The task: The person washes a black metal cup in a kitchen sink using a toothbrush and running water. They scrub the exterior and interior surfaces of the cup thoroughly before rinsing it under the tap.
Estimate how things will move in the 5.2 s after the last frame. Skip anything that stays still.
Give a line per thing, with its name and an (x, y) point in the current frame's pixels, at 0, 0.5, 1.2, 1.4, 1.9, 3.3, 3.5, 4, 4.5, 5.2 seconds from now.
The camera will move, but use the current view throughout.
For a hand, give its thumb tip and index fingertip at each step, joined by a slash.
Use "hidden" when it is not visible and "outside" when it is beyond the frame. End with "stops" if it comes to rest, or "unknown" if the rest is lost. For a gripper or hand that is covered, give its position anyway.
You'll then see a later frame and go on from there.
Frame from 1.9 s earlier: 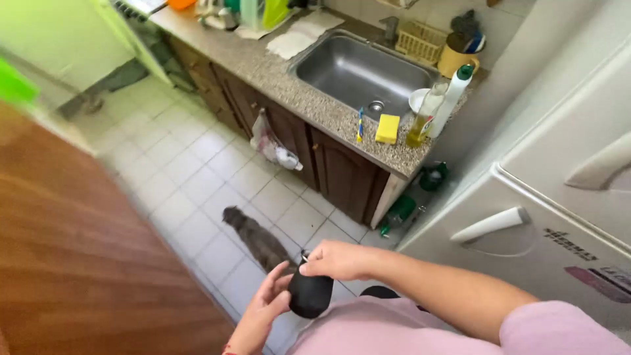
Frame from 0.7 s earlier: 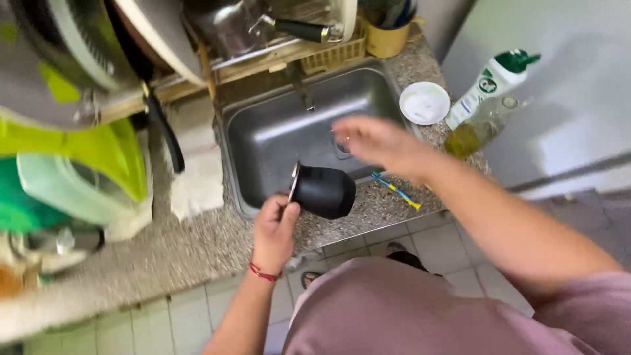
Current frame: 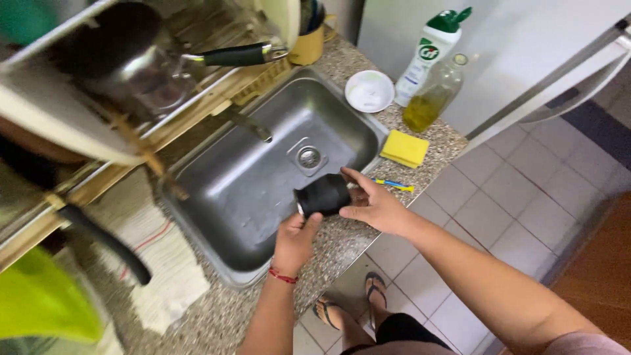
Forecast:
black metal cup: (322, 196) (300, 151) (307, 145) (307, 149) (304, 143) (309, 148) (309, 147) (304, 143) stops
blue and yellow toothbrush: (394, 184) (377, 178) (330, 127) (327, 129) (329, 120) (331, 123) (338, 113) (378, 100) stops
left hand: (316, 216)/(318, 227) (297, 158)/(304, 163) (296, 153)/(306, 174) (292, 150)/(306, 162) (286, 152)/(305, 162) (287, 146)/(296, 140) (293, 155)/(299, 147) (286, 153)/(294, 142) (281, 155)/(291, 143) (281, 151)/(292, 143)
right hand: (340, 213)/(345, 169) (383, 181)/(380, 176) (318, 135)/(318, 127) (315, 142)/(314, 128) (319, 130)/(314, 124) (326, 127)/(331, 141) (334, 123)/(331, 121) (378, 110)/(382, 106) (378, 109)/(381, 101) (384, 106)/(382, 97)

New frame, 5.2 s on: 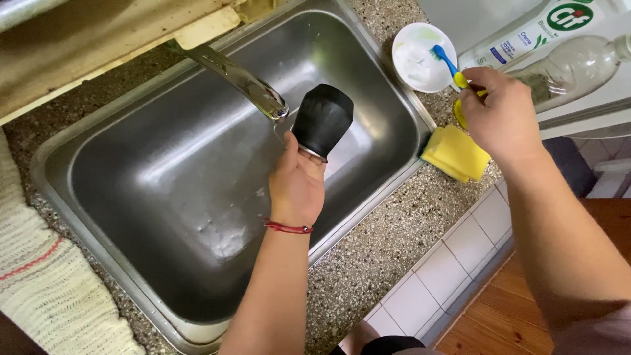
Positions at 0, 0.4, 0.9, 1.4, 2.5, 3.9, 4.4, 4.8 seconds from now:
blue and yellow toothbrush: (456, 73) (453, 74) (453, 72) (434, 62) (425, 75) (367, 121) (358, 139) (353, 136)
left hand: (287, 136)/(303, 122) (294, 137)/(305, 123) (295, 136)/(305, 127) (299, 133)/(305, 133) (301, 135)/(298, 138) (325, 141)/(329, 129) (310, 144)/(324, 151) (307, 137)/(320, 138)
right hand: (469, 91)/(463, 75) (469, 93)/(464, 75) (472, 88)/(464, 71) (452, 77)/(442, 64) (446, 88)/(436, 79) (380, 138)/(377, 121) (377, 152)/(373, 149) (370, 154)/(365, 144)

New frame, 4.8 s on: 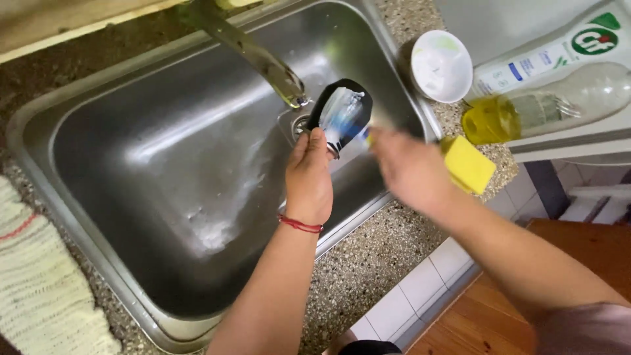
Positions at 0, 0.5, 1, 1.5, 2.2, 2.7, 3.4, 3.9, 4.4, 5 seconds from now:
black metal cup: (339, 116) (337, 110) (335, 108) (333, 101) (286, 110) (289, 108) (290, 110) (293, 109) (296, 112) (299, 114)
blue and yellow toothbrush: (362, 132) (375, 112) (360, 127) (350, 130) (317, 103) (310, 119) (312, 119) (312, 119) (330, 107) (333, 112)
left hand: (318, 126)/(330, 130) (331, 129)/(332, 114) (329, 129)/(330, 112) (322, 122)/(327, 107) (272, 128)/(273, 127) (273, 138)/(273, 124) (270, 126)/(262, 126) (271, 124)/(255, 134) (284, 141)/(287, 130) (274, 137)/(287, 137)
right hand: (377, 152)/(373, 142) (385, 133)/(384, 114) (370, 147)/(368, 128) (361, 150)/(358, 131) (329, 110)/(325, 121) (322, 126)/(324, 141) (324, 124)/(328, 139) (318, 121)/(321, 129) (342, 113)/(338, 129) (344, 120)/(344, 133)

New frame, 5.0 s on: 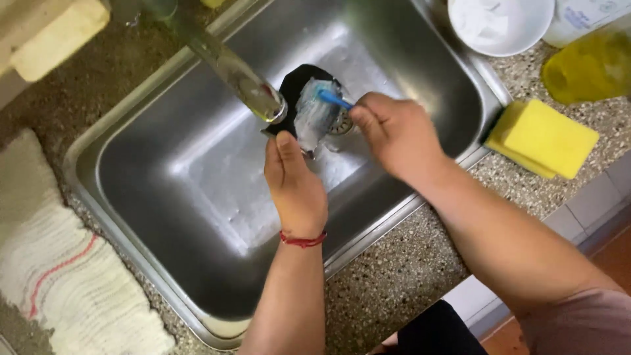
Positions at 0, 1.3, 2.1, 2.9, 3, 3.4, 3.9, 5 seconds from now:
blue and yellow toothbrush: (338, 102) (329, 111) (313, 137) (319, 123) (313, 137) (320, 119) (308, 136) (319, 117)
left hand: (278, 142)/(298, 136) (270, 142)/(288, 124) (287, 140)/(302, 134) (274, 141)/(285, 135) (276, 136)/(285, 129) (269, 143)/(280, 134) (265, 128)/(269, 123) (256, 128)/(283, 133)
right hand: (352, 109)/(358, 122) (341, 114)/(354, 124) (324, 143)/(339, 155) (331, 128)/(344, 134) (325, 142)/(340, 148) (333, 124)/(341, 131) (321, 140)/(339, 148) (329, 122)/(343, 128)

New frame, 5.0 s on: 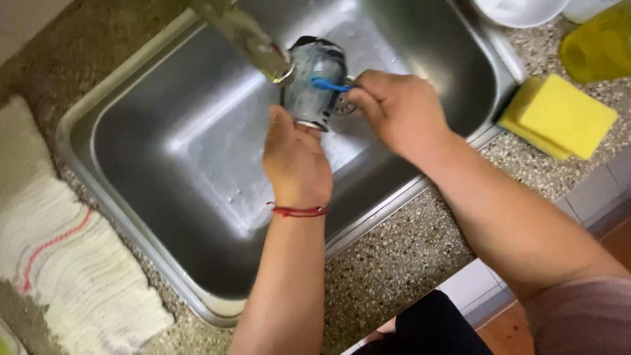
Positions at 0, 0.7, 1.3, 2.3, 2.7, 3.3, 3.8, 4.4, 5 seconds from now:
black metal cup: (314, 83) (321, 79) (314, 73) (334, 75) (303, 76) (305, 72) (319, 72) (328, 66) (316, 76)
blue and yellow toothbrush: (335, 87) (346, 83) outside (461, 34) (347, 72) (338, 72) (357, 48) (371, 37) (323, 104)
left hand: (268, 95)/(296, 103) (273, 103)/(299, 91) (297, 114)/(288, 95) (294, 90)/(308, 77) (259, 89)/(286, 72) (276, 96)/(298, 99) (274, 96)/(292, 83) (299, 93)/(318, 120) (276, 108)/(292, 90)
right hand: (346, 92)/(359, 101) (363, 86)/(371, 98) (591, 12)/outside (483, 51)/(471, 61) (360, 76)/(355, 67) (350, 80)/(343, 71) (362, 62)/(357, 39) (371, 60)/(364, 72) (336, 100)/(346, 111)

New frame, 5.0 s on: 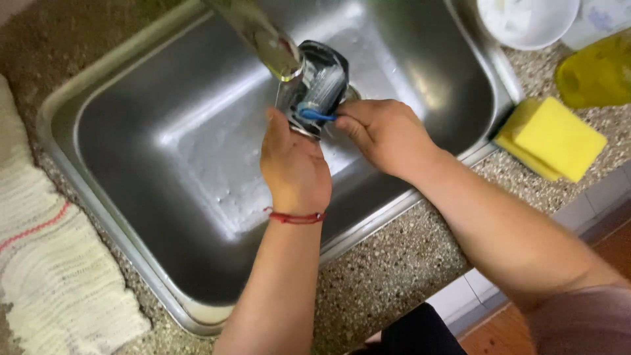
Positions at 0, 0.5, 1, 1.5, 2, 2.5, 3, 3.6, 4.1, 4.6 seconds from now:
black metal cup: (314, 88) (313, 86) (308, 93) (306, 85) (306, 92) (309, 84) (316, 82) (303, 83) (304, 79) (304, 85)
blue and yellow toothbrush: (320, 116) (343, 90) (340, 88) (342, 91) (345, 86) (346, 88) (356, 78) (339, 88) (320, 99) (327, 92)
left hand: (273, 118)/(290, 100) (272, 115)/(289, 101) (282, 114)/(287, 111) (276, 105)/(286, 101) (287, 111)/(315, 130) (295, 113)/(319, 127) (305, 104)/(324, 112) (278, 109)/(303, 122) (286, 108)/(305, 109) (302, 112)/(316, 114)
right hand: (334, 114)/(342, 125) (356, 95)/(354, 102) (349, 95)/(351, 102) (356, 97)/(354, 105) (359, 93)/(356, 105) (358, 100)/(357, 112) (371, 87)/(363, 104) (352, 95)/(350, 108) (337, 108)/(340, 121) (339, 99)/(338, 118)

